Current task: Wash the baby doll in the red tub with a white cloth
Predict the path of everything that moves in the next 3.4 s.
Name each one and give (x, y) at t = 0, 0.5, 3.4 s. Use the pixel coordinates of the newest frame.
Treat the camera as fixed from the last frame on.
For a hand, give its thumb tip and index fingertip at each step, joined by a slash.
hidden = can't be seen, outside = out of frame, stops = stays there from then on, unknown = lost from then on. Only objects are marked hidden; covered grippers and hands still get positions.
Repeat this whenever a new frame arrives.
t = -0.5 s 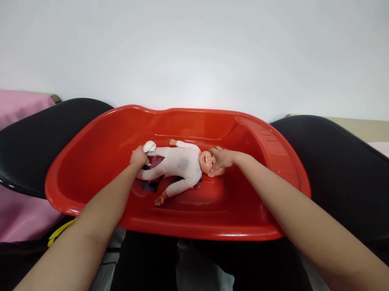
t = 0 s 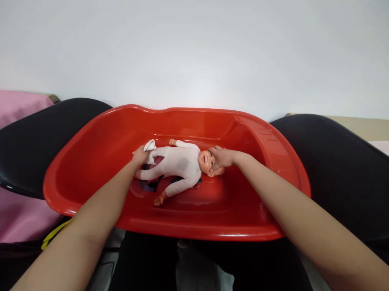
white cloth: (149, 146) hidden (168, 150)

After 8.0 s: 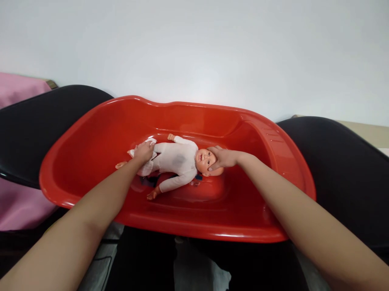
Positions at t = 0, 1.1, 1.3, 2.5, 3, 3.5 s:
left hand: (155, 142)/(155, 144) (161, 143)/(165, 142) (159, 144)/(163, 141) (161, 142)/(162, 143) (161, 143)/(163, 146) (160, 144)/(159, 145)

